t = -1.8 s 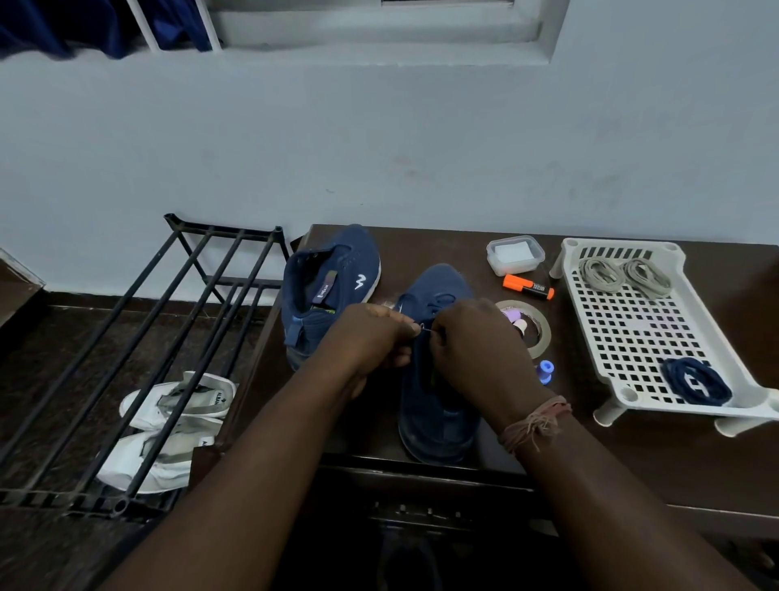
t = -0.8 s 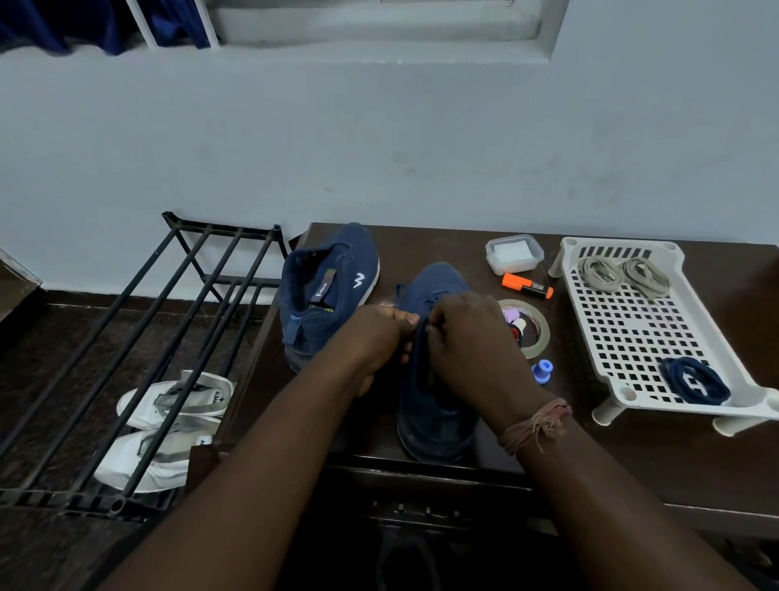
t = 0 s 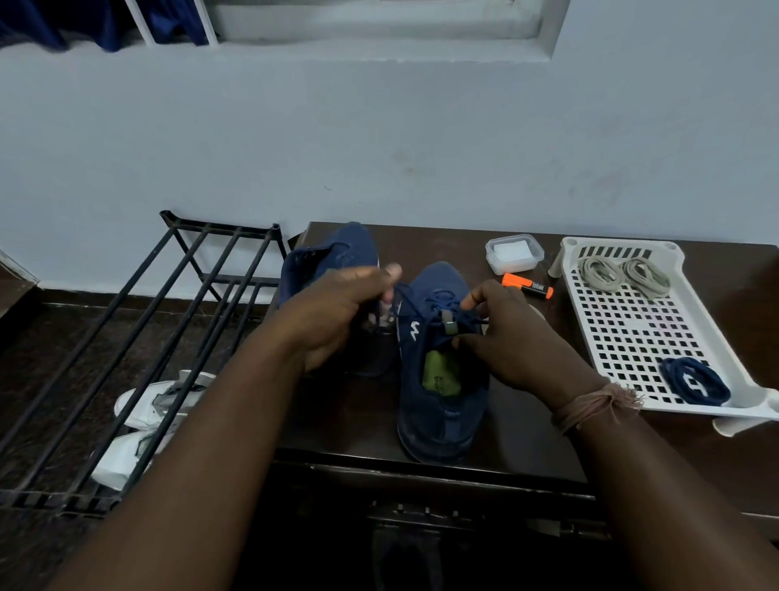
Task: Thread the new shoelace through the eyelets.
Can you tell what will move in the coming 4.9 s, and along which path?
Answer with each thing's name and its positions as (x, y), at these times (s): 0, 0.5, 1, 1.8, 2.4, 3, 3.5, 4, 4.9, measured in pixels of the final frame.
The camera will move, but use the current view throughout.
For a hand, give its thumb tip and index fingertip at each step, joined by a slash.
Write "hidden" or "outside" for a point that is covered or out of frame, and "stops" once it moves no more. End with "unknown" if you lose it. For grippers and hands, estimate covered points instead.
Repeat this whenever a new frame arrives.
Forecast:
navy blue shoelace: (408, 311) (400, 339) (422, 319) (413, 273) (443, 289) (440, 311) (446, 314) (478, 296) (473, 319)
left hand: (407, 270)/(393, 302) (385, 301)/(379, 337) (407, 328)/(399, 342) (393, 255)/(394, 243) (428, 264)/(398, 313) (425, 314)/(428, 317) (437, 316)/(440, 314) (435, 311)/(418, 298) (433, 335)/(437, 313)
right hand: (454, 340)/(463, 307) (462, 336)/(473, 309) (456, 340)/(465, 311) (431, 287)/(417, 316) (473, 294)/(453, 294) (449, 310)/(467, 344) (466, 310)/(448, 316) (521, 268)/(504, 267) (489, 273)/(521, 297)

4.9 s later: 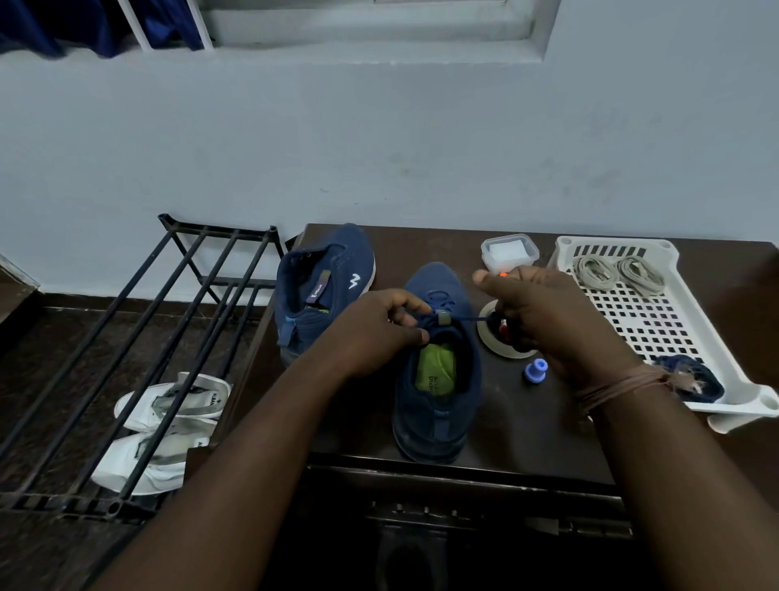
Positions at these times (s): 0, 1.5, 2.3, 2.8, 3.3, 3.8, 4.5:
navy blue sneaker: (436, 363) (435, 363) (448, 376) (454, 375) (455, 374) (454, 375) (437, 366)
navy blue shoelace: (465, 318) (396, 284) (467, 325) (469, 327) (470, 328) (475, 327) (441, 314)
left hand: (426, 334)/(431, 313) (347, 238)/(345, 233) (451, 312)/(450, 319) (457, 312)/(454, 319) (457, 319)/(454, 324) (464, 321)/(460, 324) (421, 319)/(416, 325)
right hand: (481, 272)/(512, 296) (511, 236)/(511, 296) (477, 335)/(475, 336) (479, 335)/(473, 337) (480, 335)/(473, 338) (480, 326)/(472, 335) (471, 314)/(489, 344)

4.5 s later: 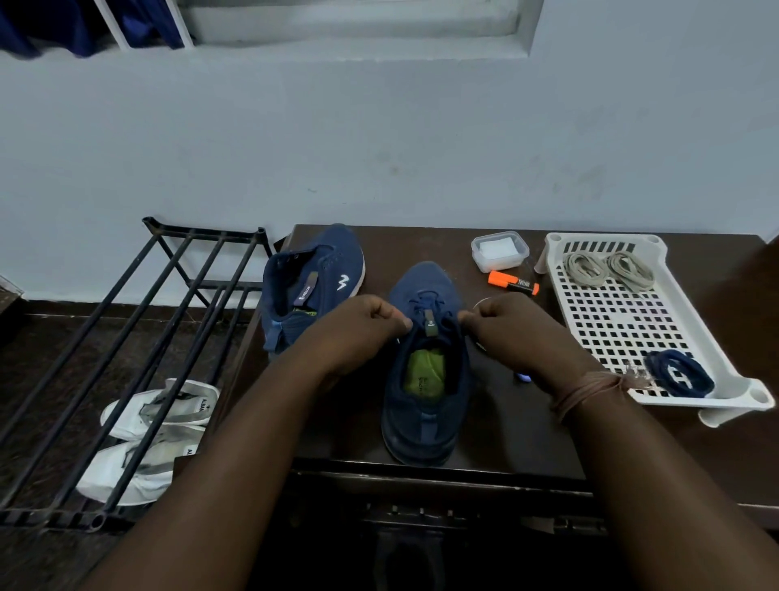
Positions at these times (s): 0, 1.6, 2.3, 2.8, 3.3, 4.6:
navy blue shoelace: (431, 314) (424, 313) (446, 274) (445, 200) (449, 157) (453, 142)
left hand: (410, 320)/(405, 326) (382, 309)/(382, 328) (383, 142)/(438, 153) outside/(435, 12) outside outside/(463, 25)
right hand: (461, 314)/(479, 344) (467, 317)/(473, 353) (524, 134)/(502, 143) (510, 9)/(505, 30) outside outside

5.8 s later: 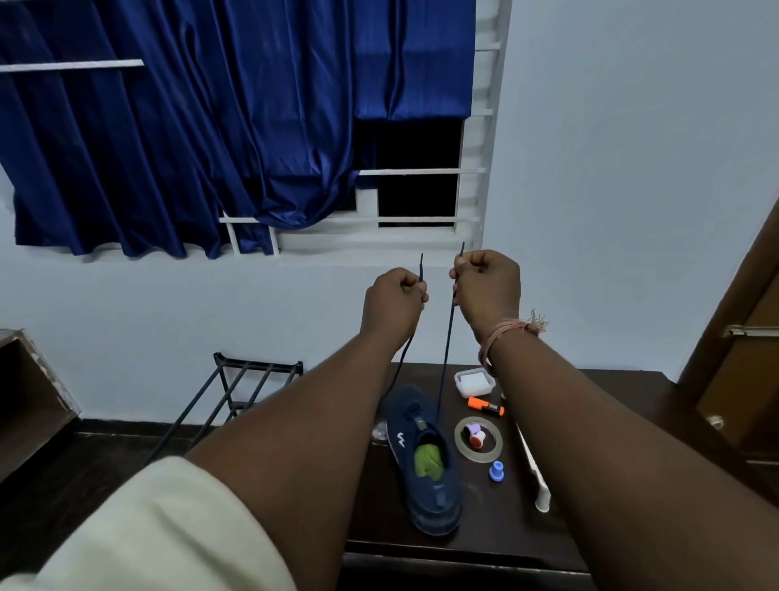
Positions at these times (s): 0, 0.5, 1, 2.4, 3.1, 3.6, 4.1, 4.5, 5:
navy blue shoelace: (436, 347) (435, 346) (420, 387) (420, 392) (393, 393) (426, 405) (432, 393) (415, 408) (427, 410)
left hand: (415, 286)/(422, 291) (428, 288)/(432, 293) (416, 393)/(422, 388) (403, 377)/(411, 380) (358, 371)/(367, 371) (408, 404)/(416, 415) (418, 407)/(429, 416) (396, 402)/(413, 397) (414, 395)/(429, 403)
right hand: (465, 264)/(453, 266) (453, 279)/(443, 278) (429, 401)/(416, 399) (415, 431)/(440, 389) (414, 406)/(409, 419) (429, 382)/(418, 379) (444, 376)/(437, 369) (425, 425)/(431, 431) (431, 408)/(441, 416)

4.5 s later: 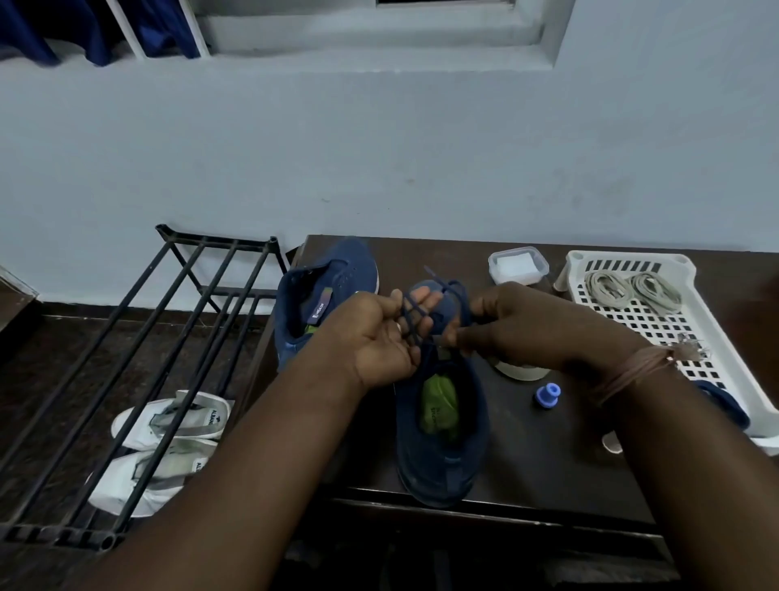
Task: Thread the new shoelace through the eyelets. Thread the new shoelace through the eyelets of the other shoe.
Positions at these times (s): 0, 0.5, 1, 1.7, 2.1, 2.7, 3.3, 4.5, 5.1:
navy blue shoelace: (436, 312) (459, 316) (438, 313) (436, 317) (425, 318) (439, 327) (440, 348) (425, 352) (371, 282)
left hand: (405, 301)/(433, 294) (435, 291)/(461, 306) (427, 270)/(455, 323) (422, 288)/(435, 311) (424, 291)/(439, 309) (435, 305)/(448, 327) (425, 346)/(425, 341) (419, 367)/(408, 359) (390, 346)/(400, 342)
right hand: (453, 341)/(462, 350) (462, 312)/(478, 325) (448, 293)/(441, 296) (443, 313)/(432, 311) (439, 319)/(429, 303) (458, 334)/(445, 313) (452, 341)/(438, 327) (458, 382)/(464, 394) (466, 384)/(478, 389)

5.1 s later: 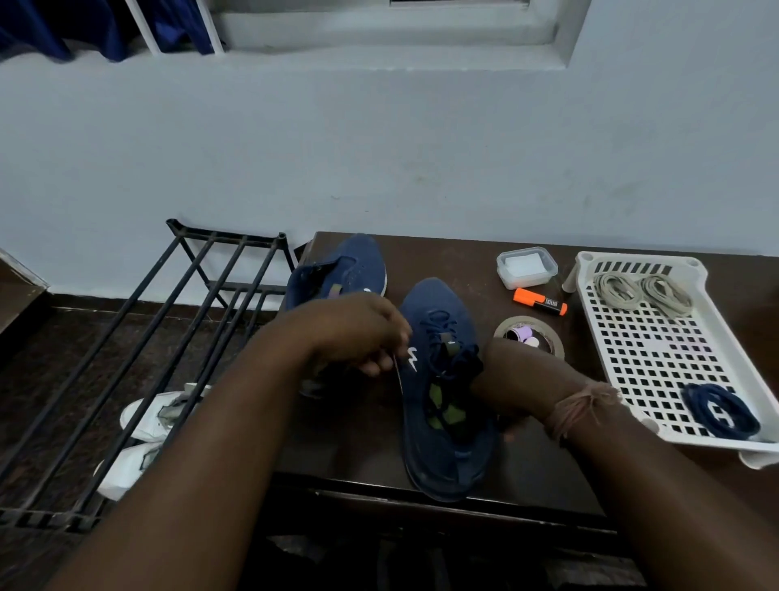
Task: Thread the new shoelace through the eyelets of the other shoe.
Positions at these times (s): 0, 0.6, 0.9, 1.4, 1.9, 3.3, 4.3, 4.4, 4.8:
navy blue sneaker: (443, 388) (421, 325) (411, 307) (351, 338) (333, 299) stops
navy blue sneaker: (338, 278) (333, 312) (317, 256) (345, 180) (448, 295) (453, 383) (468, 382) stops
coiled navy blue shoelace: (719, 411) (719, 411) (719, 411) (719, 411) (719, 411) hidden (447, 303) (443, 294) (427, 302)
left hand: (399, 343)/(409, 339) (301, 311)/(289, 312) (269, 270)/(266, 268) (308, 211)/(300, 237) (423, 270)/(414, 288) (486, 319)/(484, 290) (440, 338)/(445, 330) (443, 318)/(436, 299) (417, 288)/(422, 285)
right hand: (474, 383)/(485, 388) (455, 338)/(458, 325) (436, 320)/(435, 308) (397, 324)/(377, 316) (466, 312)/(468, 316) (696, 386)/(708, 390) (460, 297)/(456, 311) (460, 292)/(449, 304) (444, 295)/(436, 291)

